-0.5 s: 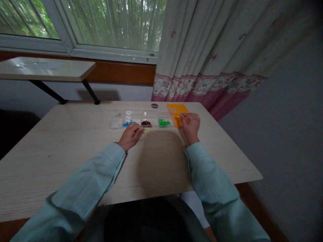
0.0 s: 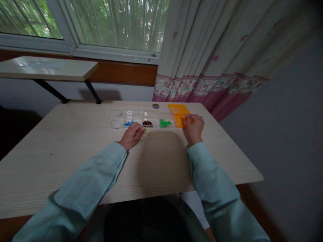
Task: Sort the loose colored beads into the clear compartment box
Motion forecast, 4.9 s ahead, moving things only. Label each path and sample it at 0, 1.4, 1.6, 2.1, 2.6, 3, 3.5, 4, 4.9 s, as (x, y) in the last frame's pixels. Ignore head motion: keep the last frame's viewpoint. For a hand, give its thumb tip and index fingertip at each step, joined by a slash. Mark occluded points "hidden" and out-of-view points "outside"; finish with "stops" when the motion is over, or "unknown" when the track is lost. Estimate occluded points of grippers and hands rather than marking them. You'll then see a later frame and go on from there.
small yellow bead: hidden hidden hidden (145, 131) (146, 130) (145, 130) (147, 130) (184, 116) (191, 114)
right hand: (188, 116)/(186, 116) (186, 116)/(183, 116) (184, 116)/(182, 116) (151, 131)/(149, 127) (148, 133)/(144, 130) (147, 132)/(145, 131) (149, 131)/(148, 132) (186, 115)/(183, 116) (195, 115)/(192, 113)

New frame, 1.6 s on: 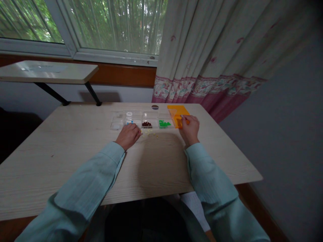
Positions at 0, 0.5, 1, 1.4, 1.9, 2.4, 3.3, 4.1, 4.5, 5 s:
small yellow bead: hidden (145, 132) (145, 131) (145, 131) (147, 132) (183, 117) (191, 115) hidden hidden hidden
right hand: (183, 117)/(181, 117) (151, 132)/(149, 128) (148, 134)/(144, 131) (147, 134)/(145, 132) (148, 133)/(148, 133) (185, 116)/(183, 117) (194, 116)/(191, 114) (192, 115)/(189, 114) (191, 115)/(188, 115) (186, 116)/(183, 116)

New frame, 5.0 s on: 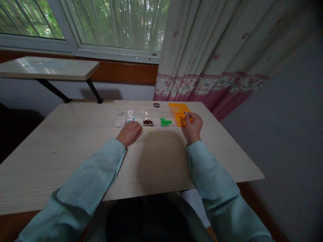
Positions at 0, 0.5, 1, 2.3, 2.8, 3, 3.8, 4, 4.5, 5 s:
small yellow bead: hidden (146, 129) (146, 129) (185, 116) hidden hidden hidden hidden hidden hidden
small yellow bead: hidden hidden hidden hidden hidden hidden (146, 129) (146, 130) (146, 130) (177, 116)
left hand: (142, 132)/(141, 132) (145, 125)/(145, 130) (146, 127)/(145, 133) (142, 130)/(142, 130) (142, 133)/(142, 133) (142, 132)/(142, 133) (146, 128)/(144, 132) (146, 128)/(143, 133) (146, 128)/(143, 133) (139, 124)/(139, 128)
right hand: (188, 115)/(185, 114) (148, 132)/(145, 127) (149, 131)/(146, 130) (187, 115)/(185, 117) (186, 115)/(184, 117) (182, 115)/(180, 117) (148, 132)/(146, 131) (147, 132)/(146, 131) (147, 133)/(146, 132) (178, 116)/(176, 116)

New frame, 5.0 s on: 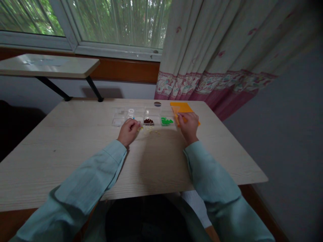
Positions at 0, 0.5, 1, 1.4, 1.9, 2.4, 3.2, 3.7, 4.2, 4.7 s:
small yellow bead: (178, 115) (186, 116) hidden hidden hidden hidden hidden hidden hidden hidden
small yellow bead: hidden hidden hidden hidden hidden (146, 127) (147, 128) (180, 115) (184, 117) hidden
left hand: (139, 123)/(139, 128) (139, 123)/(139, 127) (138, 123)/(138, 126) (141, 131)/(141, 127) (141, 129)/(140, 130) (144, 126)/(144, 129) (146, 127)/(146, 131) (138, 122)/(140, 126) (138, 123)/(139, 125) (141, 129)/(142, 127)
right hand: (179, 115)/(177, 115) (187, 116)/(185, 116) (188, 116)/(186, 115) (187, 115)/(185, 115) (186, 115)/(184, 115) (155, 127)/(153, 124) (149, 131)/(147, 129) (180, 115)/(178, 115) (187, 117)/(185, 117) (183, 116)/(180, 116)

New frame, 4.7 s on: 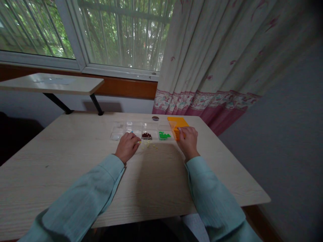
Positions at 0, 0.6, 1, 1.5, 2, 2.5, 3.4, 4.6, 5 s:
small yellow bead: hidden hidden (144, 141) (144, 145) (151, 140) (182, 133) hidden hidden hidden
small yellow bead: hidden hidden hidden hidden hidden hidden hidden (140, 139) (145, 143)
left hand: (139, 143)/(141, 141) (141, 143)/(140, 143) (144, 141)/(142, 143) (145, 142)/(142, 137) (141, 140)/(142, 136) (130, 133)/(130, 130) (133, 143)/(135, 141) (139, 139)/(138, 141) (144, 142)/(145, 145)
right hand: (180, 130)/(178, 130) (176, 131)/(173, 131) (151, 144)/(148, 140) (146, 146)/(143, 145) (152, 141)/(151, 140) (184, 132)/(184, 133) (184, 130)/(183, 133) (158, 139)/(156, 137) (147, 147)/(143, 143)

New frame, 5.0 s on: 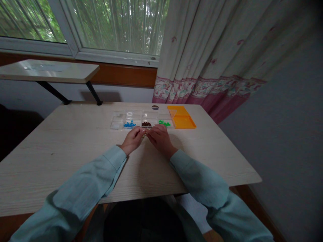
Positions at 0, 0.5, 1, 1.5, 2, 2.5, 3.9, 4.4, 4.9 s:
small yellow bead: (145, 132) (146, 132) (172, 119) (182, 122) hidden hidden hidden hidden hidden
left hand: (145, 130)/(145, 133) (144, 131)/(143, 136) (146, 134)/(145, 137) (146, 133)/(145, 137) (152, 139)/(153, 137) (157, 136)/(156, 135) (143, 128)/(143, 134) (146, 130)/(145, 135) (147, 130)/(146, 137)
right hand: (147, 136)/(143, 131) (148, 136)/(143, 134) (173, 120)/(171, 119) (185, 122)/(184, 122) (178, 120)/(176, 119) (170, 121)/(169, 120) (149, 136)/(145, 130) (149, 136)/(145, 132) (149, 137)/(146, 135)

